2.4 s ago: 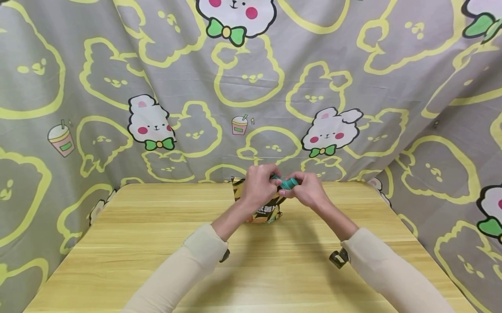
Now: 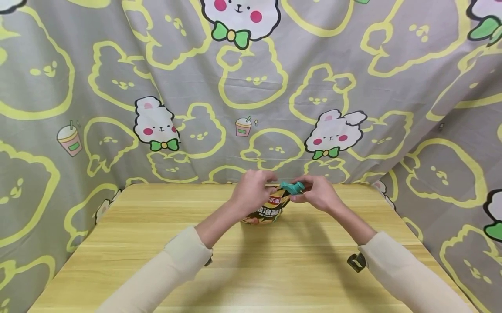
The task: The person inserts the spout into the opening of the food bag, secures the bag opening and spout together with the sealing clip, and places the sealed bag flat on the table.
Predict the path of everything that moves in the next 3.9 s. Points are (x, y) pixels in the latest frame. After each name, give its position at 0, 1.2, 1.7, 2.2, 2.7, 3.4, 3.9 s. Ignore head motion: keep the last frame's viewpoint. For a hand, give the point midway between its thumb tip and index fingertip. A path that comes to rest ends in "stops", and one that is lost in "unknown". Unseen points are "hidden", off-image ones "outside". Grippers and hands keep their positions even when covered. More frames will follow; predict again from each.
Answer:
yellow and black chip bag: (265, 203) (263, 205) (263, 205) (263, 205) (262, 201) (261, 195) (259, 192)
teal sealing clip with spout: (293, 188) (293, 189) (293, 189) (293, 189) (292, 184) (288, 174) (285, 170)
left hand: (278, 187) (238, 181) (234, 195) (242, 213) (243, 209) (244, 203) (244, 198)
right hand: (293, 192) (307, 198) (299, 209) (286, 210) (283, 207) (280, 201) (278, 199)

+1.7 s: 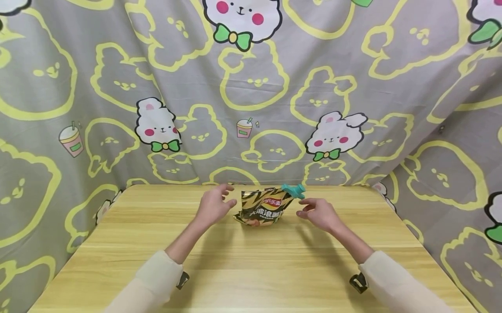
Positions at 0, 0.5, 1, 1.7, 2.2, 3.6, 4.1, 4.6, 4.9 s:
yellow and black chip bag: (264, 206) (264, 206) (263, 202) (262, 196) (260, 193) (261, 200) (261, 208) (262, 217) (262, 220)
teal sealing clip with spout: (294, 190) (294, 191) (293, 185) (289, 175) (286, 171) (284, 174) (284, 183) (283, 191) (282, 194)
left hand: (235, 196) (242, 214) (244, 210) (244, 204) (245, 199) (243, 200) (243, 206) (243, 213) (243, 215)
right hand: (299, 210) (287, 212) (284, 208) (281, 202) (279, 200) (279, 204) (280, 210) (281, 215) (281, 218)

